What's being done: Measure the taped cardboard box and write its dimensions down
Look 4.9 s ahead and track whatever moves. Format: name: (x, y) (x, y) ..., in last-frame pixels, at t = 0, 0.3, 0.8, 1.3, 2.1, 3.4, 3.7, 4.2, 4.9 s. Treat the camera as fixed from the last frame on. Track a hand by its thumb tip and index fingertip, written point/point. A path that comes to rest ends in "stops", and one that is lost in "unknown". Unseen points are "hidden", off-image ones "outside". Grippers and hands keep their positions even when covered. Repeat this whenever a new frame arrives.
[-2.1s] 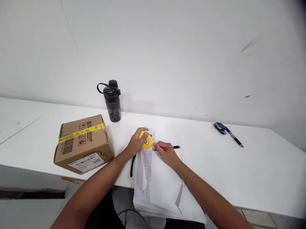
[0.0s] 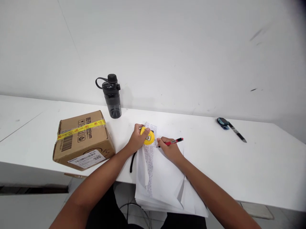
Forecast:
yellow tape measure: (148, 136) (148, 137) (150, 141) (154, 156) (107, 117) (68, 152) (81, 157) (101, 154) (85, 134)
red and black pen: (171, 142) (171, 143) (158, 132) stops
left hand: (149, 128)/(144, 127) (149, 129)/(144, 128) (154, 140)/(149, 134) (159, 169)/(150, 145) (12, 157)/(19, 168) (22, 155)/(60, 153) (44, 126)/(41, 139) (77, 124)/(65, 133) (68, 126)/(82, 132)
right hand: (157, 139)/(160, 147) (164, 134)/(165, 131) (165, 137)/(168, 131) (148, 163)/(148, 142) (115, 122)/(109, 117) (84, 162)/(61, 142) (82, 181)/(58, 140) (86, 170)/(82, 152) (85, 146)/(76, 126)

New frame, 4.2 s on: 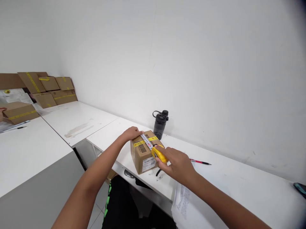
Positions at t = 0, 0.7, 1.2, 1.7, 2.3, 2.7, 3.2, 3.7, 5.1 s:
yellow tape measure: (160, 154) (157, 139) (157, 136) (140, 136) (166, 143) (166, 143) (182, 184) (192, 183) (180, 165)
red and black pen: (200, 162) (200, 162) (200, 162) (200, 162) (200, 162) (200, 162) (200, 162) (200, 162) (211, 177)
left hand: (145, 132)/(138, 135) (150, 132)/(150, 137) (124, 165)/(124, 147) (132, 138)/(129, 145) (130, 146)/(125, 153) (132, 146)/(127, 154) (151, 179)/(141, 188) (186, 175)/(185, 185) (178, 164)/(177, 164)
right hand: (159, 156)/(155, 147) (161, 144)/(157, 133) (158, 133)/(156, 128) (143, 143)/(139, 131) (170, 144)/(163, 137) (169, 144)/(162, 137) (193, 192)/(182, 169) (206, 187)/(193, 169) (197, 166)/(197, 176)

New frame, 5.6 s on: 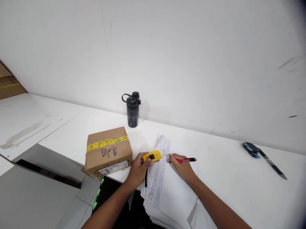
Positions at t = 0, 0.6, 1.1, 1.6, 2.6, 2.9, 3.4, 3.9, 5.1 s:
cardboard box with yellow tape and shipping label: (108, 153) (108, 153) (108, 153) (108, 153) (108, 153) (108, 153) (108, 153) (108, 153) (99, 166)
yellow tape measure: (153, 157) (152, 157) (153, 157) (154, 160) (132, 140) (131, 139) (137, 168) (116, 165) (134, 179)
red and black pen: (182, 160) (184, 161) (184, 160) (183, 157) (168, 161) stops
left hand: (150, 158)/(150, 155) (151, 158)/(150, 155) (151, 158)/(150, 154) (154, 161)/(151, 154) (71, 159)/(73, 160) (91, 154)/(86, 160) (72, 131)/(75, 140) (111, 134)/(109, 138) (83, 195)/(71, 166)
right hand: (169, 154)/(169, 164) (170, 154)/(171, 164) (171, 154)/(172, 164) (175, 149)/(174, 149) (135, 147)/(135, 136) (131, 146)/(133, 138) (135, 171)/(136, 145) (103, 174)/(116, 155) (127, 184)/(139, 162)

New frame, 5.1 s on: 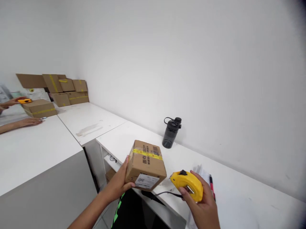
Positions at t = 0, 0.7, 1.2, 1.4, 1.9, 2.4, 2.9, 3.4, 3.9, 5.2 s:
cardboard box with yellow tape and shipping label: (146, 165) (158, 158) stops
yellow tape measure: (187, 184) (182, 172) (193, 185) (208, 183) (219, 166) (226, 165) (227, 167) (213, 159) (194, 156) (189, 150)
left hand: (136, 182)/(129, 156) (169, 162)/(164, 173) (177, 175)/(166, 182) (158, 160)/(151, 167) (140, 140)/(136, 145) (138, 130)/(149, 132) (155, 127)/(159, 140) (157, 127)/(160, 141) (158, 128)/(160, 141) (155, 125)/(158, 134)
right hand: (184, 184)/(190, 173) (179, 181)/(180, 161) (191, 195)/(188, 172) (204, 193)/(202, 170) (218, 170)/(214, 156) (226, 167)/(219, 157) (227, 169)/(219, 158) (214, 164)/(207, 153) (195, 162)/(192, 151) (190, 156)/(185, 144)

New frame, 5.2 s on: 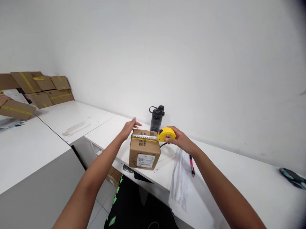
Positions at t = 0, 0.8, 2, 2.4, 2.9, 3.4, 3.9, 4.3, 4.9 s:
yellow tape measure: (166, 135) (188, 172) (179, 168) (179, 168) (179, 168) (178, 168) (178, 169) (178, 168) (179, 186)
red and black pen: (192, 165) (192, 165) (209, 173) (211, 174) (212, 173) (212, 174) (212, 173) (212, 172) (184, 160)
left hand: (136, 117)/(141, 126) (192, 176)/(187, 169) (174, 167)/(176, 160) (174, 165)/(177, 159) (174, 165)/(177, 159) (174, 164)/(174, 158) (174, 164)/(171, 159) (174, 164)/(171, 159) (169, 195)/(169, 177)
right hand: (166, 140)/(164, 131) (206, 158)/(200, 154) (194, 162)/(205, 172) (194, 163)/(205, 173) (195, 162)/(204, 174) (195, 163)/(205, 174) (196, 162)/(204, 174) (196, 163)/(204, 175) (198, 175)/(191, 144)

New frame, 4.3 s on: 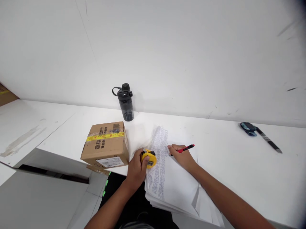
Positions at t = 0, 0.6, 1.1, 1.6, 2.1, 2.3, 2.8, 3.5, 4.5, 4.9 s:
yellow tape measure: (150, 159) (139, 206) (92, 209) (96, 179) (127, 135) (127, 136) (101, 139) (128, 136) (101, 182) (101, 167)
red and black pen: (183, 150) (158, 144) stops
left hand: (145, 156)/(143, 150) (128, 223)/(127, 196) (78, 217)/(74, 215) (22, 185)/(36, 190) (90, 148)/(90, 152) (89, 143)/(91, 150) (88, 145)/(85, 132) (81, 145)/(83, 142) (105, 117)/(104, 125) (106, 124)/(102, 132)
right hand: (168, 146)/(176, 156) (165, 172)/(157, 134) (100, 221)/(89, 190) (118, 175)/(100, 166) (129, 136)/(127, 126) (126, 141)/(124, 126) (103, 143)/(91, 133) (126, 143)/(122, 129) (83, 197)/(68, 192) (82, 179)/(74, 167)

